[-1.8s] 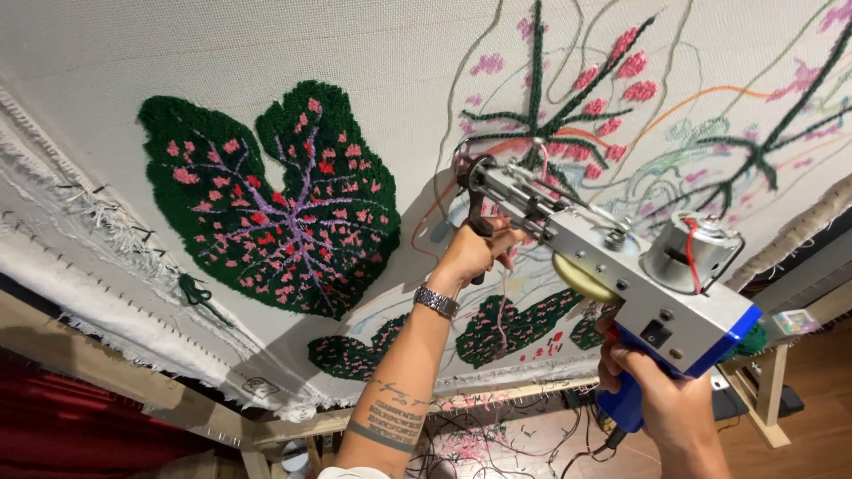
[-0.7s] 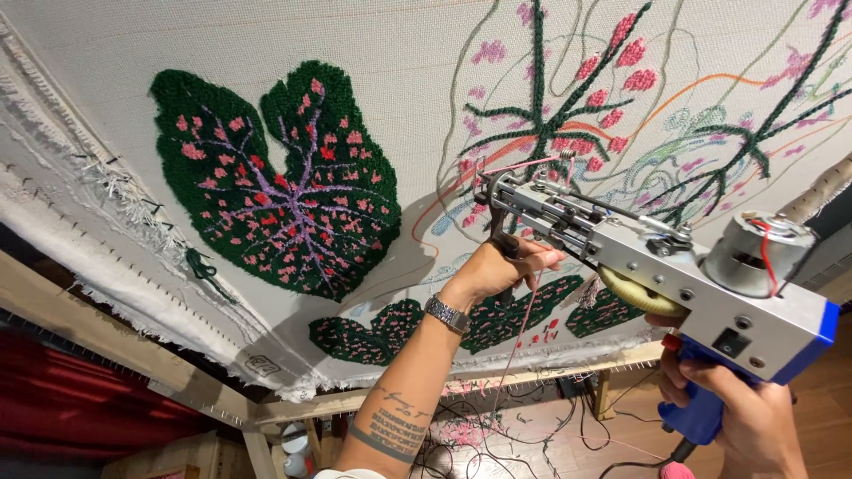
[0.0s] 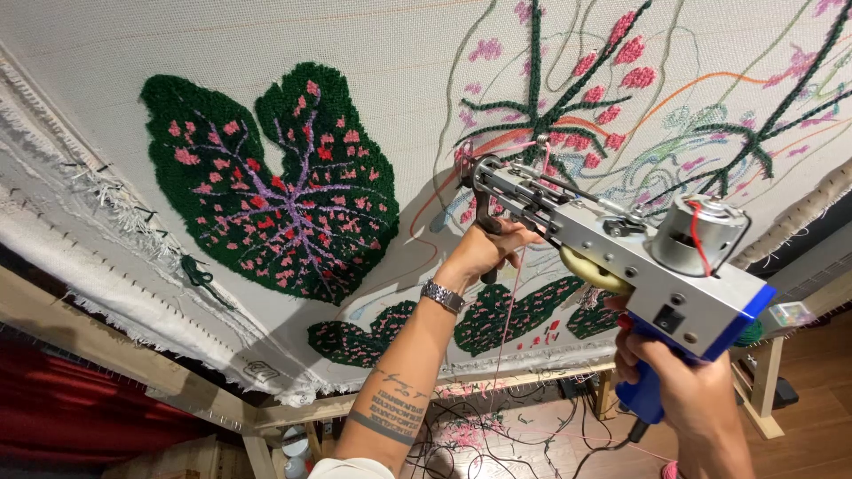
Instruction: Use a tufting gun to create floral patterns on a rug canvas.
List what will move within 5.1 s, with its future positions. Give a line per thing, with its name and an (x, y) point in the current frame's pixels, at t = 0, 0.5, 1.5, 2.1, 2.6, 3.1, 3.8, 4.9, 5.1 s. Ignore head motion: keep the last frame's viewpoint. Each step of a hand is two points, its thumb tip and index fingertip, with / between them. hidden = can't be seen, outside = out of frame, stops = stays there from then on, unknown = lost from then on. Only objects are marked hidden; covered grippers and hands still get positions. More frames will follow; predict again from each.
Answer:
silver and blue tufting gun: (636, 270) (624, 267) (684, 300) (684, 304) (677, 294) (654, 268) (641, 271) (623, 278) (636, 284)
pink yarn strand: (539, 146) (531, 140) (536, 172) (536, 180) (533, 175) (529, 157) (528, 154) (529, 148) (527, 147)
left hand: (533, 236)/(535, 237) (529, 225)/(530, 225) (559, 267)/(570, 266) (561, 277)/(569, 276) (548, 259)/(560, 269) (540, 245)/(549, 252) (538, 242)/(544, 248) (525, 233)/(526, 238) (527, 246)/(531, 243)
right hand: (638, 338)/(631, 312) (626, 333)/(620, 308) (715, 404)/(696, 379) (715, 407)/(694, 367) (712, 392)/(692, 362) (677, 359)/(654, 334) (663, 356)/(645, 325) (627, 353)/(621, 317) (649, 362)/(642, 332)

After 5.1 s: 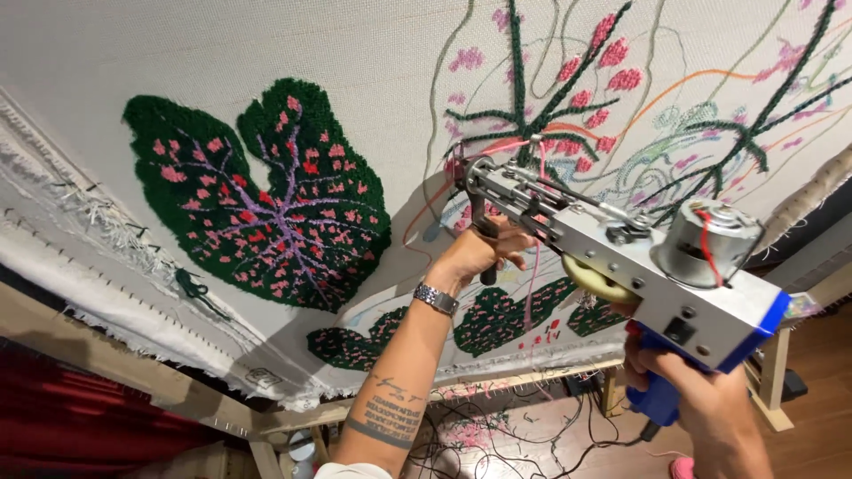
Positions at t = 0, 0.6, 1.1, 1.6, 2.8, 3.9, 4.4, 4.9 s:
silver and blue tufting gun: (636, 277) (659, 290) (642, 270) (614, 262) (671, 293) (630, 271) (619, 269) (629, 268)
pink yarn strand: (524, 144) (522, 171) (525, 156) (532, 145) (531, 174) (529, 151) (532, 149) (538, 146)
left hand: (528, 242)/(531, 239) (551, 271)/(556, 269) (542, 250)/(541, 258) (518, 231)/(515, 239) (562, 268)/(565, 276) (538, 239)/(540, 244) (527, 231)/(522, 241) (529, 230)/(507, 237)
right hand: (651, 354)/(644, 324) (695, 380)/(678, 337) (668, 354)/(650, 315) (619, 338)/(612, 308) (707, 389)/(681, 347) (644, 348)/(631, 315) (625, 346)/(616, 317) (635, 344)/(624, 317)

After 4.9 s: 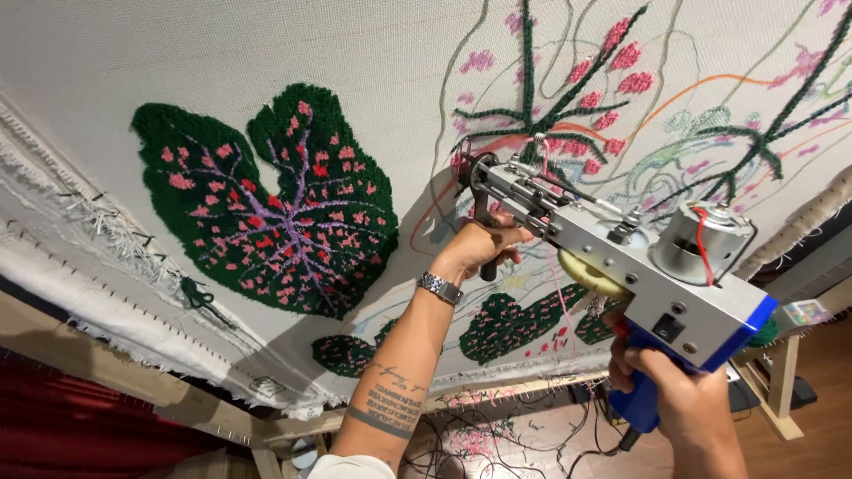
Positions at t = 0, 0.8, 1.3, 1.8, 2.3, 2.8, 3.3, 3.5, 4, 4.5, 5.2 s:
silver and blue tufting gun: (631, 273) (692, 308) (683, 304) (686, 302) (680, 300) stops
pink yarn strand: (539, 149) (538, 171) (530, 173) (533, 173) (528, 176) stops
left hand: (530, 233)/(507, 241) (454, 195)/(441, 178) (446, 191)/(441, 187) (456, 200)/(439, 192) (443, 193)/(438, 192) (449, 190)/(442, 180) (435, 193)/(429, 191) (450, 190)/(440, 178) (438, 194)/(433, 195) (445, 187)/(437, 183) (441, 186)/(433, 181)
right hand: (636, 350)/(625, 322) (725, 407)/(695, 353) (712, 407)/(677, 354) (714, 401)/(684, 365) (707, 400)/(690, 368) (709, 405)/(684, 360) (710, 406)/(682, 368) (709, 410)/(676, 367) stops

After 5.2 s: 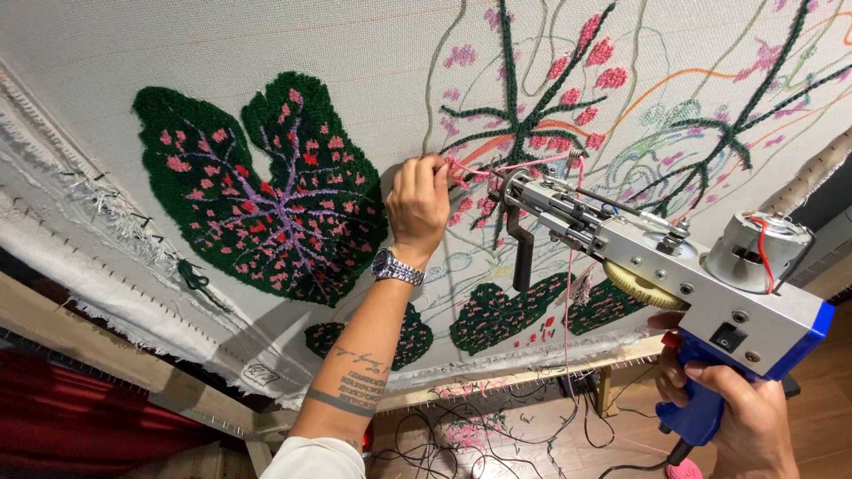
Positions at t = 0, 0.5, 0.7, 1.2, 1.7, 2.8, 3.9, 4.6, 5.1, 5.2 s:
silver and blue tufting gun: (668, 277) (667, 274) (668, 272) (666, 280) (680, 282) (656, 255) (612, 251) (605, 258) (637, 265) (652, 272)
pink yarn strand: (530, 162) (529, 163) (530, 162) (526, 163) (536, 160) (523, 153) (527, 140) (535, 142) stops
left hand: (447, 168)/(439, 163) (457, 188)/(461, 173) (458, 186)/(453, 178) (458, 180)/(462, 165) (476, 227)/(465, 218) (544, 253)/(540, 259) (522, 225)/(523, 230) (511, 219)/(509, 220) (530, 228)/(526, 232) (538, 239)/(521, 241)
right hand: (697, 373)/(667, 336) (698, 368)/(671, 326) (696, 368)/(666, 329) (703, 378)/(684, 337) (714, 376)/(700, 350) (691, 344)/(682, 291) (618, 327)/(616, 294) (599, 322)/(594, 309) (634, 334)/(631, 318) (651, 343)/(643, 318)

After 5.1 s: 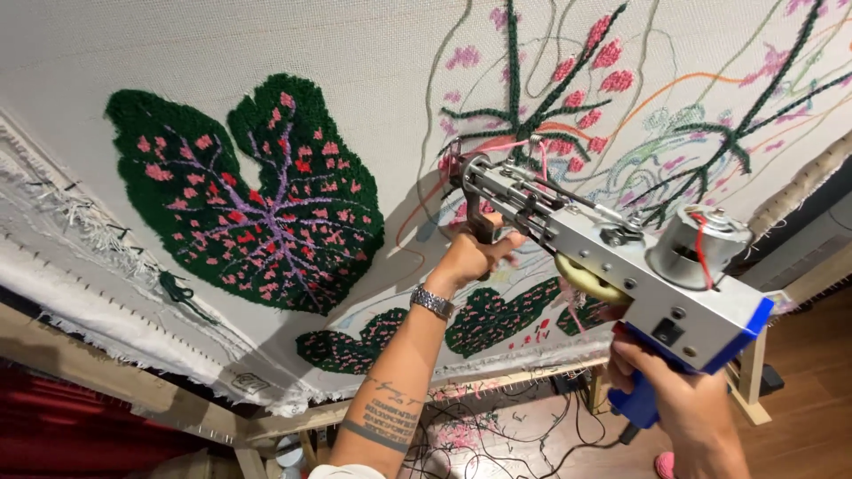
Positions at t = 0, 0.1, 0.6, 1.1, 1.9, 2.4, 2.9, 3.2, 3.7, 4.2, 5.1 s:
silver and blue tufting gun: (626, 273) (640, 281) (648, 294) (635, 273) (609, 266) (612, 262) (653, 278) (678, 290) (680, 295) stops
pink yarn strand: (519, 144) (517, 150) (516, 171) (517, 160) (526, 145) (533, 141) (523, 161) (532, 161) stops
left hand: (517, 234)/(513, 237) (525, 245)/(509, 247) (546, 263)/(551, 274) (543, 253)/(544, 260) (522, 226)/(509, 238) (526, 217)/(525, 223) (538, 249)/(532, 249) (454, 187)/(476, 195) (453, 183)/(463, 184) (456, 178)/(442, 168) (452, 178)/(442, 172)
right hand: (623, 345)/(620, 327) (640, 354)/(633, 329) (667, 375)/(654, 347) (645, 354)/(635, 330) (609, 336)/(606, 313) (607, 335)/(602, 315) (671, 361)/(649, 322) (698, 378)/(680, 347) (707, 387)/(691, 357) (710, 390)/(690, 354) (703, 388)/(686, 357)

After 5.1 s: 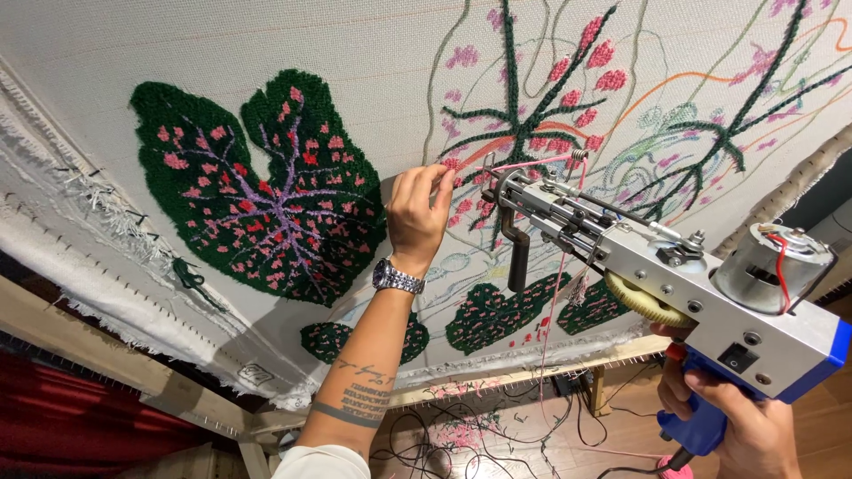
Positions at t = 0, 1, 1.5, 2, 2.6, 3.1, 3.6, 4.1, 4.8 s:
silver and blue tufting gun: (674, 293) (676, 290) (683, 290) (704, 313) (599, 316) (452, 314) (422, 331) (437, 342) (454, 338)
pink yarn strand: (530, 164) (535, 162) (542, 160) (560, 177) (481, 248) (348, 279) (312, 301) (329, 299) (348, 289)
left hand: (452, 174)/(442, 169) (463, 174)/(454, 167) (469, 174)/(459, 167) (492, 232)/(487, 220) (498, 296)/(493, 325) (393, 323)/(405, 320) (367, 362)/(372, 337) (373, 341)/(380, 337) (393, 339)/(401, 342)
right hand: (696, 381)/(681, 351) (704, 382)/(686, 349) (707, 379)/(684, 342) (733, 409)/(708, 378) (648, 385)/(632, 365) (497, 206)/(494, 200) (471, 193)/(475, 185) (476, 209)/(480, 202) (460, 355)/(448, 327)

